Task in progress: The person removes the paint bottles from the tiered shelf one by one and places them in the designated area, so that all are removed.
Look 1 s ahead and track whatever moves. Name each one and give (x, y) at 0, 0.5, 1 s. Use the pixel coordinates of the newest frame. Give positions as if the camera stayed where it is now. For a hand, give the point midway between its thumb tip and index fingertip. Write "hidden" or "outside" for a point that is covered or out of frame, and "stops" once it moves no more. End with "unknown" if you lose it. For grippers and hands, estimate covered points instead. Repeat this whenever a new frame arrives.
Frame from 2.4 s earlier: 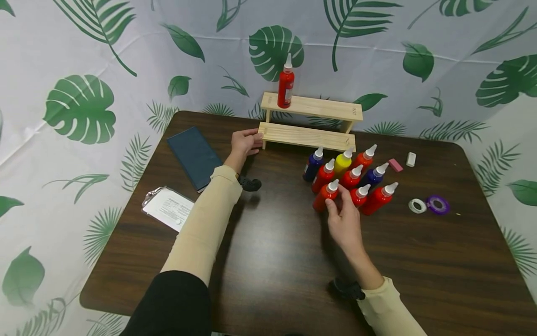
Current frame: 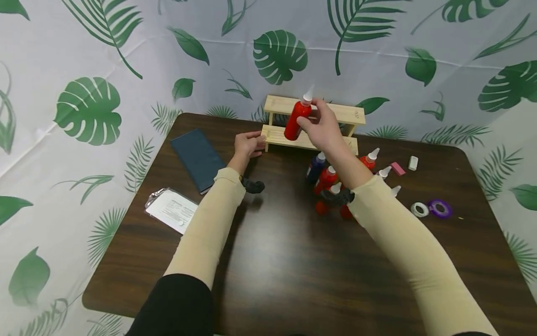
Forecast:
red paint bottle: (298, 119) (298, 172) (299, 185)
right hand: (304, 109) (302, 165) (303, 179)

